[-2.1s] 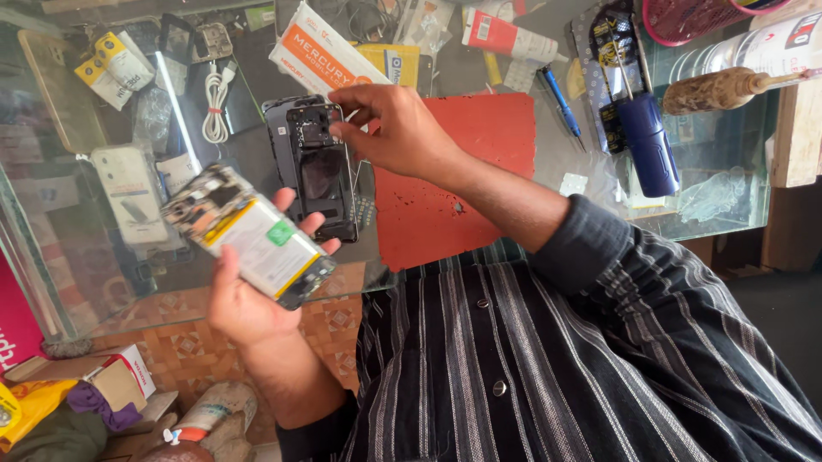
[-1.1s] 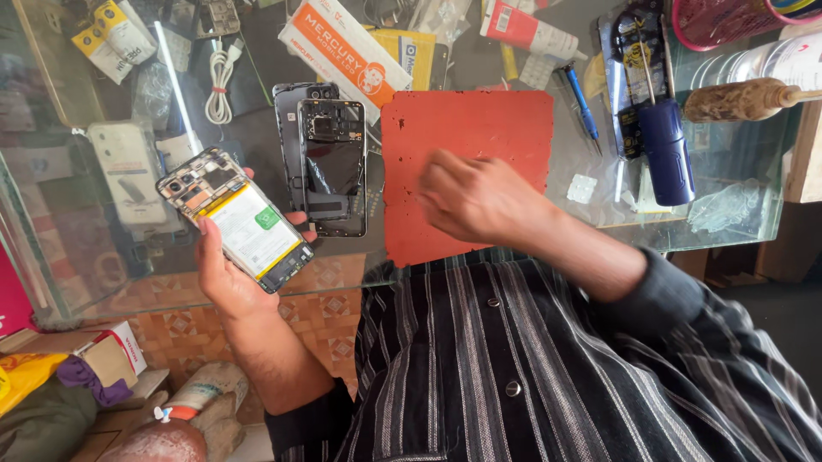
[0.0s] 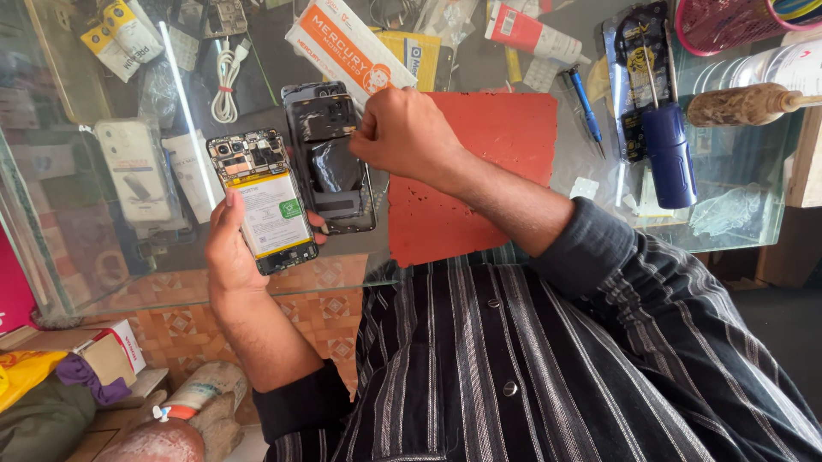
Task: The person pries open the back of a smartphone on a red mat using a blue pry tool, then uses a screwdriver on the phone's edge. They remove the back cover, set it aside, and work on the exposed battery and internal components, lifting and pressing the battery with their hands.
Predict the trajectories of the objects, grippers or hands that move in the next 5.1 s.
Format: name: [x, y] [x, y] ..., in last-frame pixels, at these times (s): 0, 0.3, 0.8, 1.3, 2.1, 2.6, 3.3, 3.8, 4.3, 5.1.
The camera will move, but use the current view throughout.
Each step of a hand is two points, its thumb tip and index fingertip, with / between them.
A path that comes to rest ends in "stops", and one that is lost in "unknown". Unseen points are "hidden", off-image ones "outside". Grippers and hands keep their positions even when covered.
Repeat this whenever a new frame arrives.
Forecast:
opened smartphone with exposed battery: [263, 203] [251, 202] [248, 194] [233, 206] [423, 135] [464, 132] [450, 142] [431, 140] [419, 139] [419, 143]
black phone midframe: [334, 164] [311, 158] [284, 164] stops
left hand: [227, 193]/[282, 170] [204, 195]/[266, 171] [203, 189]/[264, 155] [152, 219]/[227, 161] [381, 122]/[435, 106] [425, 107]/[477, 110] [404, 108]/[450, 94] [393, 116]/[449, 104] [417, 125]/[443, 108] [426, 128]/[441, 116]
right hand: [361, 138]/[377, 142] [358, 132]/[359, 128] [365, 160]/[375, 156] [367, 156]/[373, 152] [467, 130]/[483, 124] [498, 123]/[504, 114] [486, 148]/[498, 133] [466, 148]/[471, 140] [454, 149]/[466, 140] [465, 150]/[474, 135]

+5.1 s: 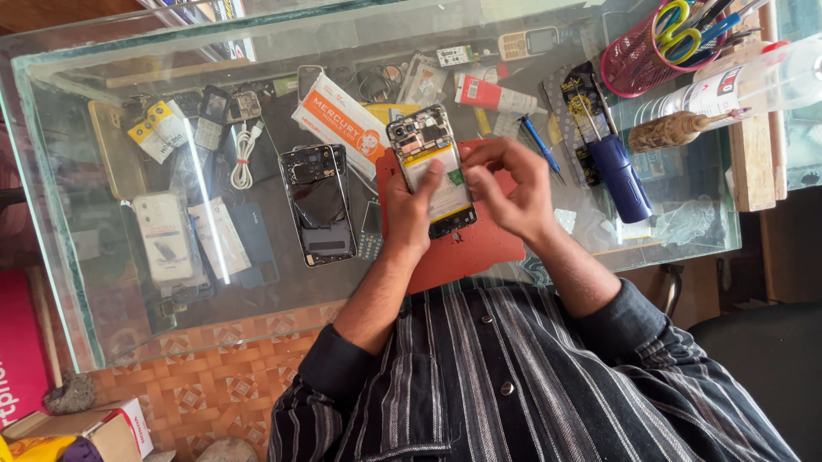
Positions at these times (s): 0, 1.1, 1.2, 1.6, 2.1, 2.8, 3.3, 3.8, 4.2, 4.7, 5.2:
opened smartphone with exposed battery: [433, 171] [420, 163] [418, 160] [412, 157] [440, 172] [411, 153] stops
left hand: [438, 158]/[449, 149] [413, 155]/[416, 130] [411, 157]/[409, 128] [408, 155]/[404, 126] [448, 173]/[447, 153] [426, 158]/[405, 122] [421, 155]/[411, 121] [428, 168]/[406, 109] [428, 165]/[401, 108] [433, 166]/[404, 108] [433, 164]/[410, 104]
right hand: [473, 171]/[479, 158] [476, 198]/[479, 184] [473, 198]/[475, 182] [468, 193]/[469, 182] [479, 158]/[477, 142] [472, 194]/[468, 176] [476, 188]/[470, 177] [489, 176]/[481, 179] [491, 175]/[478, 178] [478, 180]/[473, 179] [479, 175]/[473, 176]

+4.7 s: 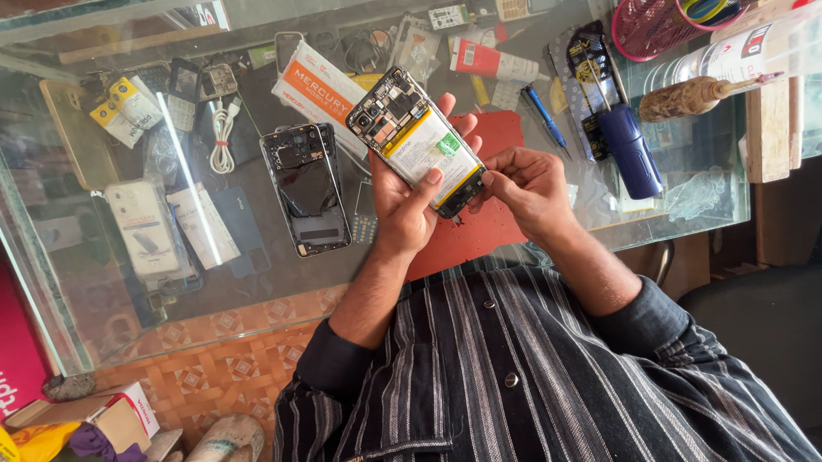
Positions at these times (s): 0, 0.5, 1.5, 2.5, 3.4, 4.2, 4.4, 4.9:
opened smartphone with exposed battery: [419, 142] [416, 143] [415, 140] [469, 206] [479, 232] [494, 228] [495, 223] [481, 162]
left hand: [443, 168]/[409, 103] [443, 166]/[416, 98] [443, 164]/[421, 98] [449, 215]/[459, 188] [448, 253]/[472, 210] [459, 253]/[486, 208] [463, 249]/[491, 194] [438, 186]/[428, 164]
right hand: [487, 174]/[481, 173] [488, 169]/[481, 170] [495, 158]/[488, 155] [465, 212]/[481, 187] [471, 234]/[489, 214] [487, 232]/[500, 208] [492, 220]/[509, 203] [552, 128]/[554, 125]

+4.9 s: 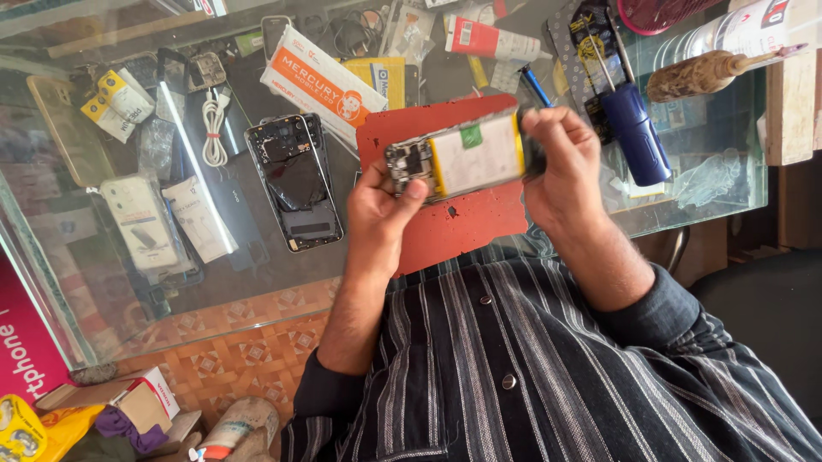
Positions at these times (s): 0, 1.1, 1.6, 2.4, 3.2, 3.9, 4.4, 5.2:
opened smartphone with exposed battery: [462, 157] [441, 210] [427, 194] [435, 191] [436, 195] [438, 202] [436, 206] [433, 208]
left hand: [417, 183]/[409, 158] [436, 199]/[432, 162] [375, 198]/[403, 118] [432, 153]/[425, 142] [432, 154]/[426, 147] [431, 164]/[430, 157] [431, 165]/[425, 157] [428, 166]/[422, 157]
right hand: [536, 119]/[538, 116] [451, 194]/[458, 180] [458, 184]/[440, 197] [461, 188]/[461, 194] [462, 192]/[464, 196] [463, 197]/[465, 204] [463, 200]/[466, 206] [457, 204]/[463, 211]

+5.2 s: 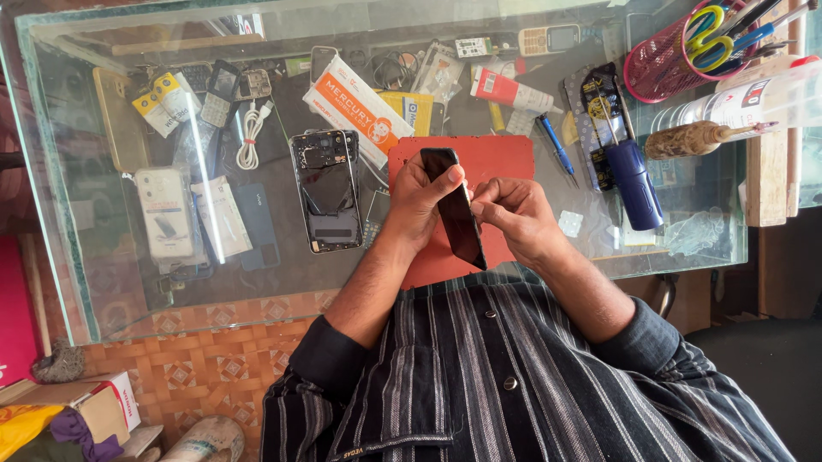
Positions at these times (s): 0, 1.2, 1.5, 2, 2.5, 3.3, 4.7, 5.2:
opened smartphone with exposed battery: [455, 209] [453, 207] [453, 207] [455, 208] [457, 206] [466, 199] [465, 180] [465, 179]
left hand: [456, 170]/[450, 166] [455, 170]/[448, 164] [456, 169]/[449, 165] [456, 169]/[450, 165] [462, 167]/[453, 162] [498, 162]/[479, 153] [434, 148]/[433, 173] [433, 148]/[434, 172]
right hand: [477, 207]/[481, 214] [476, 206]/[480, 213] [477, 206]/[481, 213] [476, 206]/[481, 213] [481, 204]/[485, 210] [495, 191]/[498, 197] [494, 175]/[486, 166] [495, 175]/[487, 166]

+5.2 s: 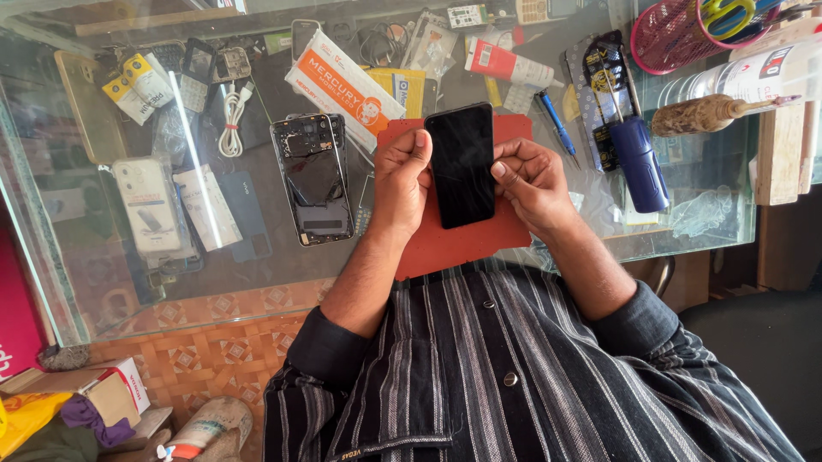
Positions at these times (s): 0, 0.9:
opened smartphone with exposed battery: [461, 166] [447, 176]
left hand: [426, 132]/[427, 158] [404, 143]/[465, 134]
right hand: [492, 160]/[484, 151] [488, 167]/[505, 150]

